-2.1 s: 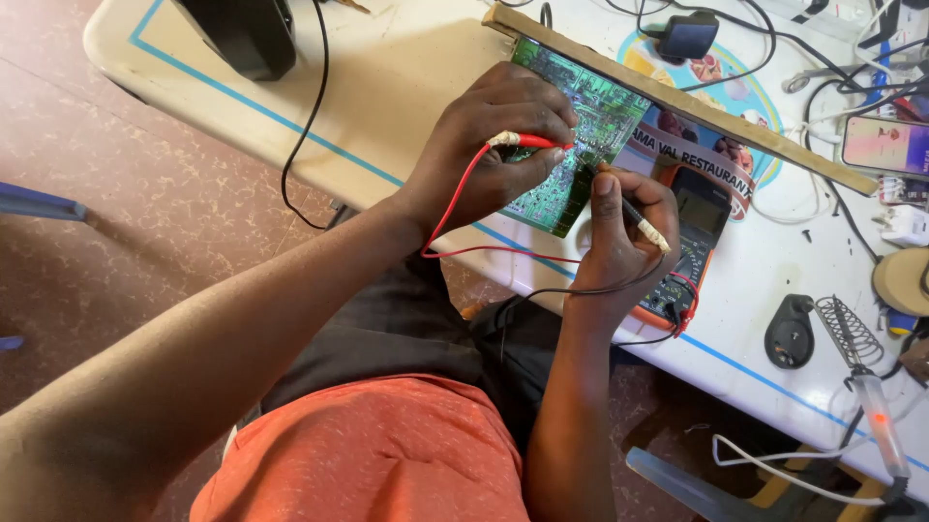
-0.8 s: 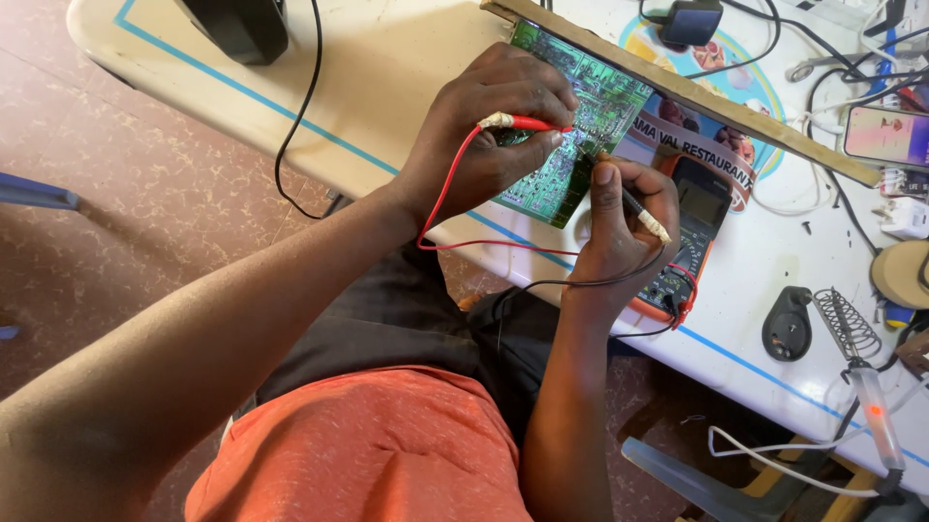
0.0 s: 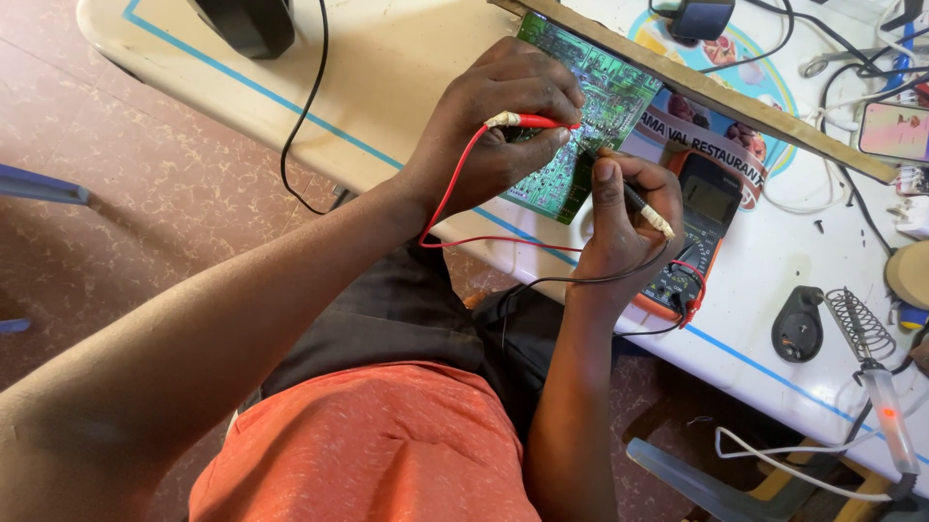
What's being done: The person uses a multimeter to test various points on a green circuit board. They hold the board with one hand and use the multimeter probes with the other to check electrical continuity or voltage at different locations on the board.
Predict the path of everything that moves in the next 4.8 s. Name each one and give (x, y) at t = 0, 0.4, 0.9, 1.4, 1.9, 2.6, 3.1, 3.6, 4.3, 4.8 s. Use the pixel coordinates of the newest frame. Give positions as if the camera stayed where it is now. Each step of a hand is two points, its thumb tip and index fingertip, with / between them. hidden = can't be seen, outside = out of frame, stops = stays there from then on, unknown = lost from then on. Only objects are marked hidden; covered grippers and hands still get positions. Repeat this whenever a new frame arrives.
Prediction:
red multimeter probe: (536, 120) (534, 121) (533, 120) (524, 107) (518, 107) stops
black multimeter probe: (634, 199) (633, 198) (630, 200) (617, 197) stops
left hand: (579, 133)/(570, 134) (577, 128)/(570, 133) (575, 131)/(564, 136) (558, 118)/(555, 125) stops
right hand: (609, 160)/(613, 164) (607, 161)/(610, 163) (604, 165)/(611, 167) (587, 161)/(595, 160) stops

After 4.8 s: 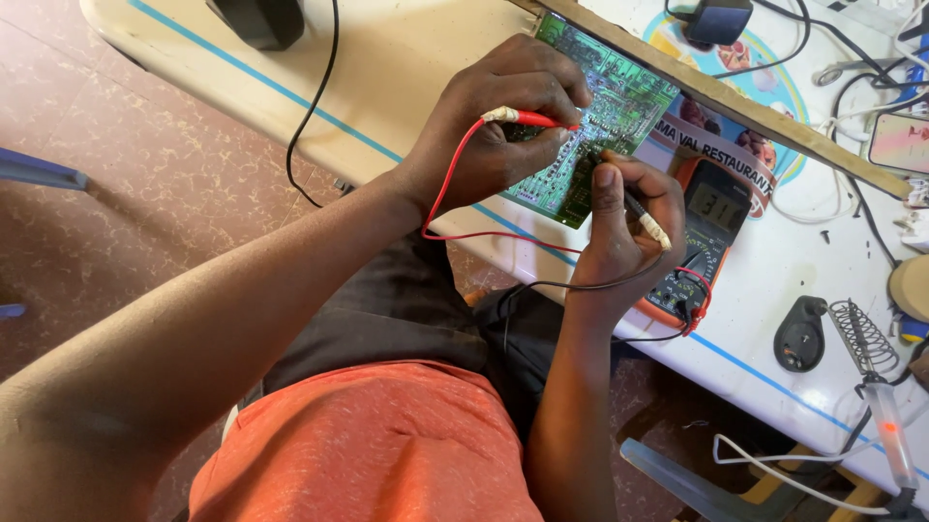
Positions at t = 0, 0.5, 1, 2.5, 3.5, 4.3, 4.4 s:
left hand: (569, 125)/(569, 135) (572, 127)/(571, 133) (574, 126)/(572, 134) (574, 125)/(573, 138) (567, 140)/(562, 143) (550, 133)/(562, 137) (561, 138)/(559, 143)

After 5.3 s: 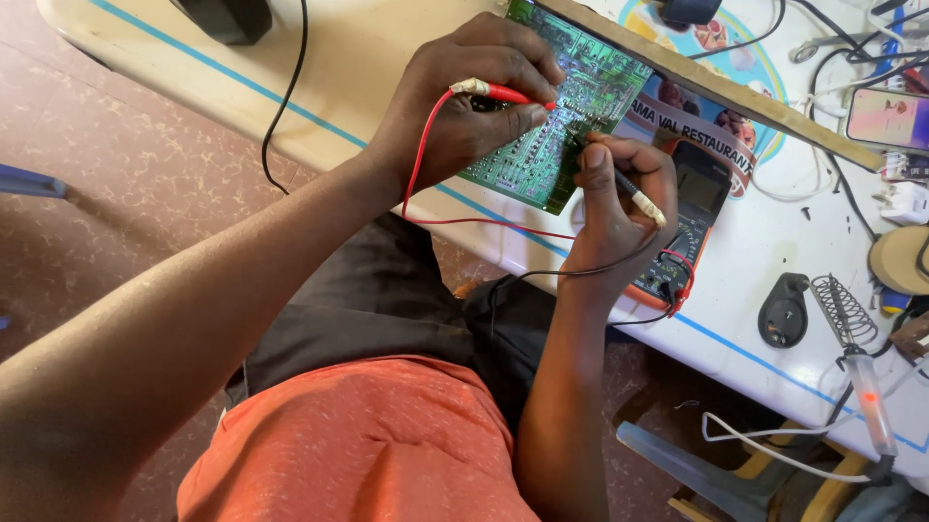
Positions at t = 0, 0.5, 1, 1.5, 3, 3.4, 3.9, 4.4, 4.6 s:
red multimeter probe: (504, 93) (505, 98) (504, 97) (512, 95) (520, 106) (518, 103) (520, 106) (516, 105) (512, 108)
black multimeter probe: (626, 184) (618, 182) (624, 182) (648, 188) (660, 186) (635, 192) (626, 189) (632, 194) (635, 188)
left hand: (555, 110)/(550, 108) (553, 113)/(548, 113) (551, 113)/(550, 117) (558, 116)/(559, 108) (568, 125)/(566, 114) (569, 121)/(565, 113) (568, 123)/(563, 113) (563, 128)/(559, 120) (558, 131)/(557, 125)
right hand: (600, 146)/(603, 151) (590, 143)/(598, 145) (599, 146)/(602, 145) (630, 146)/(626, 152) (640, 149)/(641, 153) (611, 157)/(613, 162) (599, 155)/(609, 156) (614, 157)/(615, 161) (616, 154)/(619, 158)

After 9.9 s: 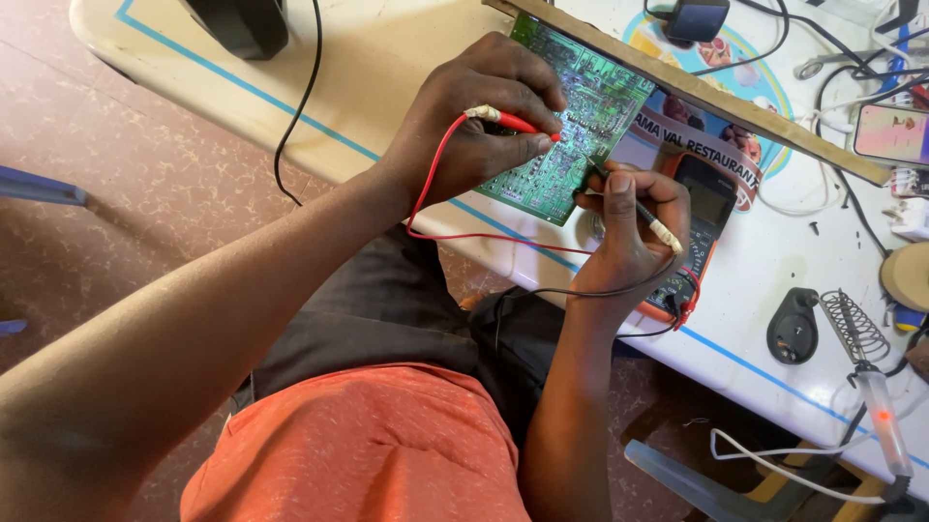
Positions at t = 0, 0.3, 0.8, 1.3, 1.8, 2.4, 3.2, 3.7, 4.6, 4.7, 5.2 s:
red multimeter probe: (514, 122) (513, 121) (506, 119) (484, 122) (478, 141) (466, 128) (467, 129) (469, 123) (487, 133) (490, 134) (533, 111)
black multimeter probe: (640, 210) (628, 222) (617, 216) (636, 224) (601, 214) (585, 230) (589, 218) (597, 212) (575, 243) (569, 233) (557, 228)
left hand: (562, 140)/(554, 139) (559, 139)/(554, 138) (549, 145)/(546, 142) (519, 156)/(516, 150) (515, 161)/(512, 162) (503, 161)/(498, 157) (504, 160)/(502, 152) (510, 150)/(510, 144) (529, 160)/(528, 145) (536, 161)/(526, 149) (548, 133)/(527, 144)
right hand: (626, 173)/(618, 180) (608, 186)/(609, 192) (588, 185)/(599, 193) (610, 197)/(626, 197) (572, 190)/(591, 193) (556, 205)/(575, 211) (563, 190)/(579, 198) (574, 186)/(583, 194) (547, 212)/(554, 225) (555, 217)/(561, 208) (545, 218)/(550, 192)

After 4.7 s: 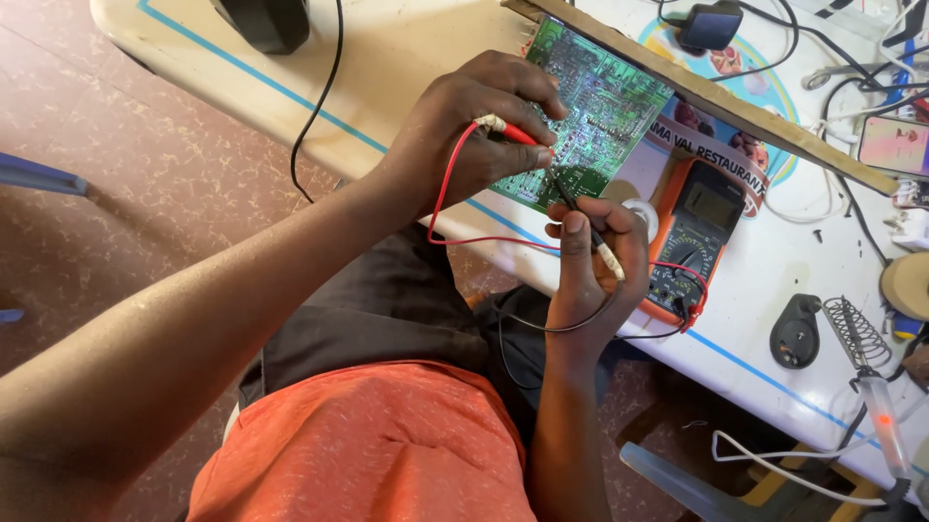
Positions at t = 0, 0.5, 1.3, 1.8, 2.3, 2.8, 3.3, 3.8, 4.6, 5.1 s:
red multimeter probe: (515, 133) (557, 112) (557, 109) (554, 106) (527, 104) (523, 106) (520, 103) (522, 106) (533, 112) (533, 115)
black multimeter probe: (591, 232) (579, 227) (577, 223) (602, 228) (597, 222) (594, 223) (597, 222) (598, 219) (580, 224) (575, 218)
left hand: (559, 161)/(550, 148) (570, 134)/(549, 144) (580, 136)/(562, 136) (575, 142)/(557, 138) (549, 133)/(541, 137) (557, 139)/(541, 140) (557, 136)/(545, 134) (558, 141)/(542, 140) (576, 143)/(556, 138) (572, 144)/(556, 144)
right hand: (578, 216)/(582, 208) (569, 217)/(572, 192) (569, 214)/(573, 190) (599, 219)/(596, 195) (591, 209)/(589, 188) (590, 210)/(590, 189) (592, 212)/(590, 191) (594, 209)/(592, 191) (575, 215)/(575, 193) (568, 210)/(573, 185)

